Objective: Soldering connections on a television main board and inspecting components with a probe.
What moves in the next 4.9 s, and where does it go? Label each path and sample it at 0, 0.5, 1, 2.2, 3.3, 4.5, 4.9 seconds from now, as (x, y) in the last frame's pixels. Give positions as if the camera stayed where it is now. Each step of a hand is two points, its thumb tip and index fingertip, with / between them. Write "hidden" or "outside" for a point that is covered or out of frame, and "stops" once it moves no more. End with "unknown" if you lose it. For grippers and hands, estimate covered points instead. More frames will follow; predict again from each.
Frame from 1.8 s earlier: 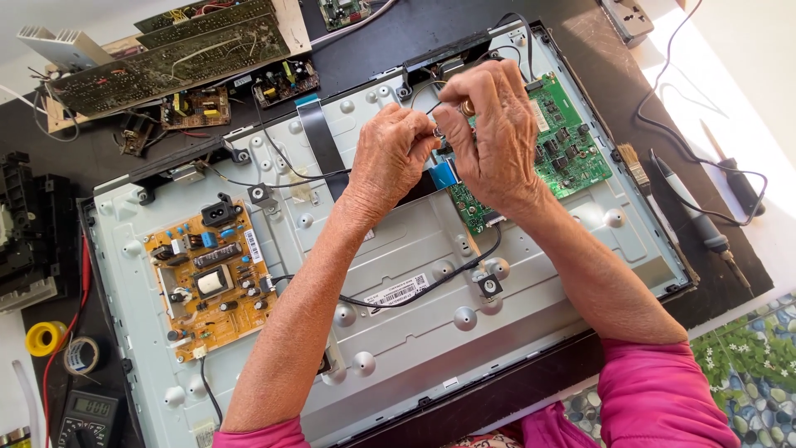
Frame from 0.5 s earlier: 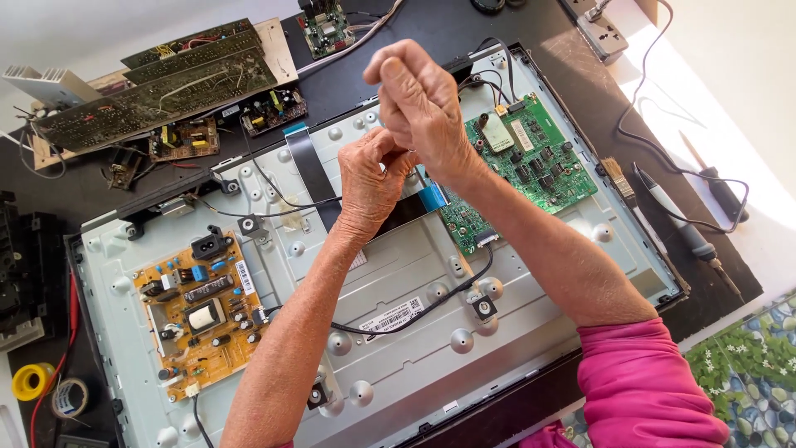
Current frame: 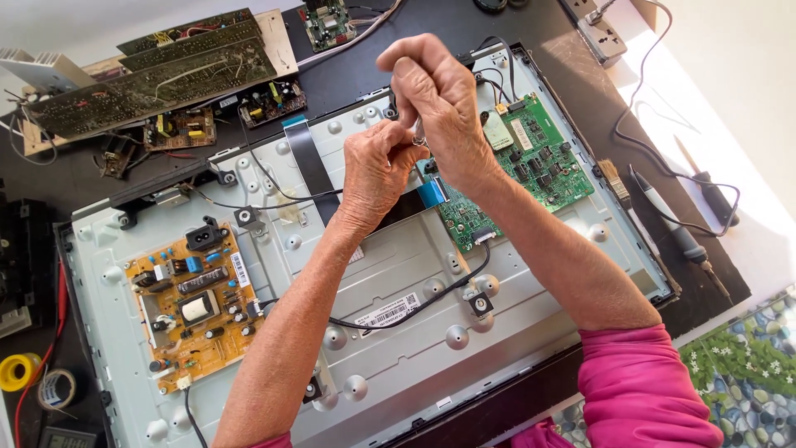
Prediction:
left hand: (431, 147)/(408, 151) (409, 150)/(400, 172) (408, 151)/(404, 153) (404, 151)/(398, 154) (420, 154)/(413, 154) (420, 151)/(412, 153) (420, 148)/(415, 160)
right hand: (400, 63)/(381, 67) (362, 100)/(345, 126) (381, 68)/(363, 77) (387, 63)/(374, 88) (398, 77)/(386, 91) (391, 80)/(376, 100) (447, 124)/(419, 127)

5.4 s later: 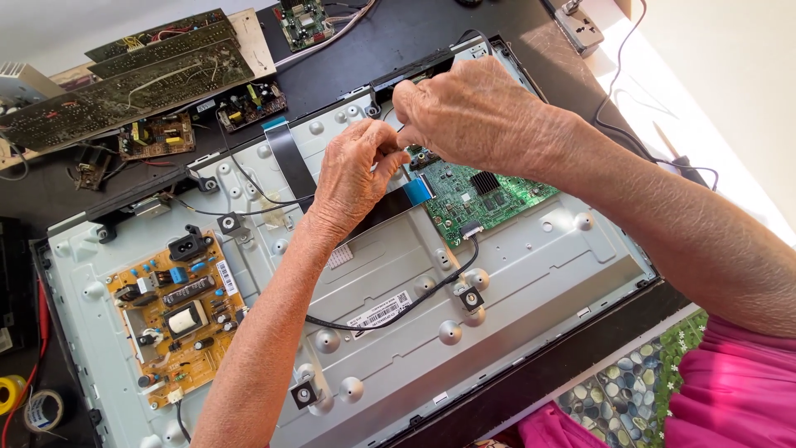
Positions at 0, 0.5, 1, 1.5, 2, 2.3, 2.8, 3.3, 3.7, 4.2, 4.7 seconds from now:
right hand: (398, 142)/(431, 111) (413, 117)/(409, 126) (392, 137)/(422, 111) (416, 126)/(422, 114) (413, 134)/(397, 126) (378, 130)/(412, 117) (426, 122)/(408, 118) (394, 106)/(424, 101) (383, 130)/(411, 107) (416, 126)/(406, 128) (402, 142)/(451, 113)

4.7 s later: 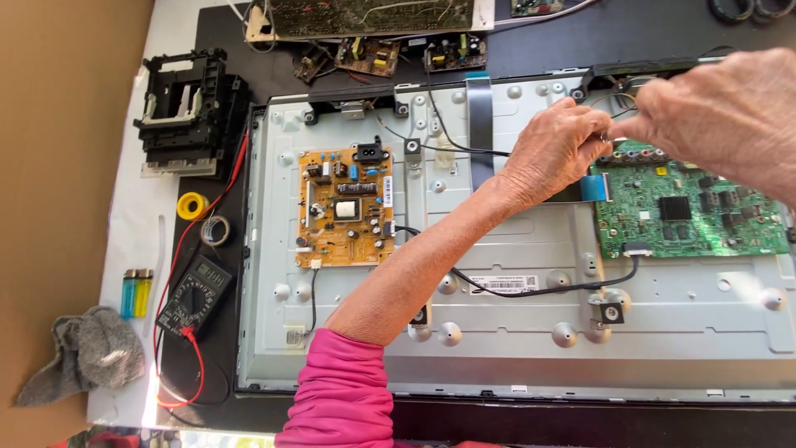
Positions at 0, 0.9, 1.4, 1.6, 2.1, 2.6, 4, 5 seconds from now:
left hand: (609, 147)/(595, 142) (605, 150)/(597, 144) (604, 149)/(596, 145) (606, 148)/(598, 142) (602, 147)/(592, 144) (605, 143)/(597, 145) (617, 143)/(628, 142) (614, 144)/(605, 146)
right hand: (614, 134)/(690, 123) (645, 114)/(650, 115) (664, 112)/(651, 127) (661, 111)/(651, 125) (659, 129)/(630, 118) (616, 124)/(659, 114) (655, 118)/(682, 134) (660, 112)/(659, 130)

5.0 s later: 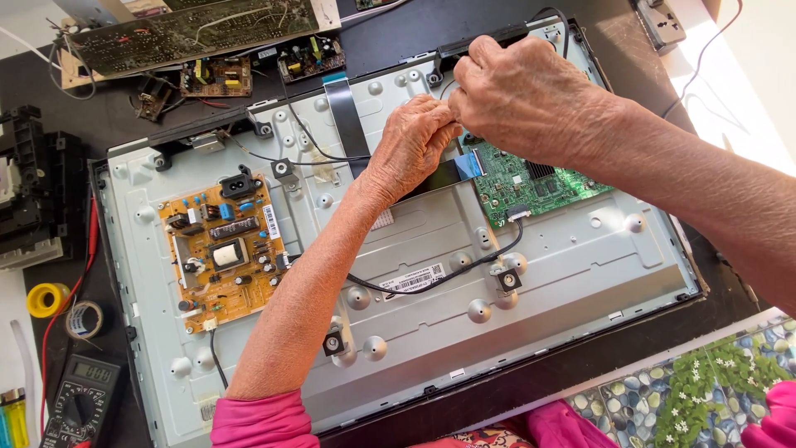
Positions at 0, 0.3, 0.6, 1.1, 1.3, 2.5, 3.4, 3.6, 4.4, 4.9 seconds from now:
left hand: (463, 124)/(457, 128) (463, 123)/(468, 117) (466, 121)/(476, 108) (437, 123)/(443, 137) (444, 118)/(443, 136) (433, 132)/(438, 142) (446, 130)/(462, 97) (440, 126)/(461, 100) (440, 124)/(443, 131) (444, 131)/(457, 107)
right hand: (488, 88)/(492, 105) (497, 107)/(517, 108) (463, 98)/(503, 87) (478, 113)/(471, 109) (485, 104)/(475, 106) (481, 105)/(467, 114) (487, 106)/(497, 117) (485, 133)/(498, 119) (457, 97)/(472, 90) (455, 96)/(470, 90)

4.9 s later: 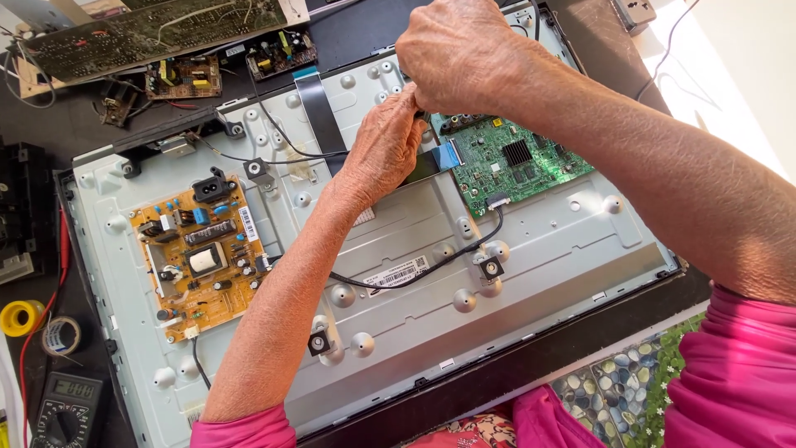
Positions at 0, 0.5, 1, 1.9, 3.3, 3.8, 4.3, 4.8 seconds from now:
clear-handled tester screwdriver: hidden hidden hidden (471, 152) (464, 198) (462, 205) (461, 205) (460, 218)
left hand: (419, 122)/(429, 97) (385, 152)/(394, 91) (198, 269)/(194, 241) (160, 297)/(153, 291) (170, 300)/(156, 294) stops
right hand: (426, 86)/(441, 79) (447, 89)/(449, 92) (443, 116)/(486, 116) (471, 157)/(468, 153) (483, 222)/(483, 211) (471, 220)/(466, 211) (478, 219)/(478, 212) (468, 228)/(468, 217)

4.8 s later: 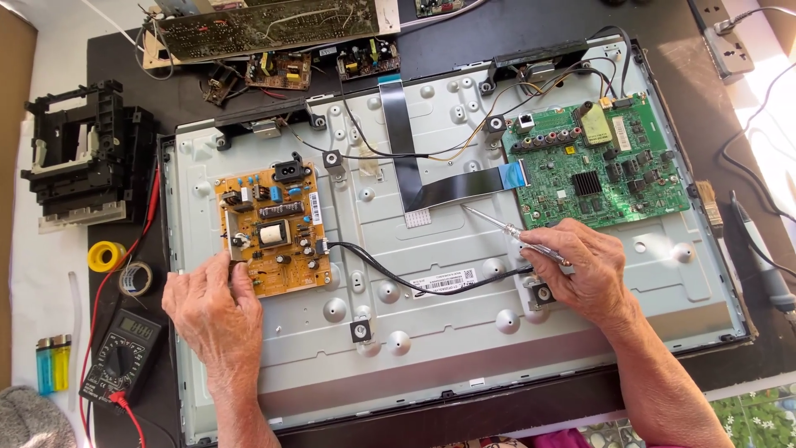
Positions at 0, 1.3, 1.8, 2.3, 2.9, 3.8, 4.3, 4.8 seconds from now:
clear-handled tester screwdriver: (517, 235) (542, 216) (530, 221) (530, 222) (527, 213) (633, 166) (625, 181) (621, 185)
left hand: (240, 262)/(229, 254) (240, 266)/(227, 253) (240, 264)/(230, 256) (241, 263)/(228, 254) (243, 264)/(229, 254) (278, 269)/(228, 233) (276, 265)/(233, 236) (263, 261)/(221, 238)
right hand: (524, 246)/(526, 236) (559, 242)/(560, 237) (543, 244)/(544, 237) (537, 239)/(542, 230) (535, 232)/(537, 218) (639, 190)/(644, 175) (641, 197)/(641, 187) (639, 197)/(637, 191)

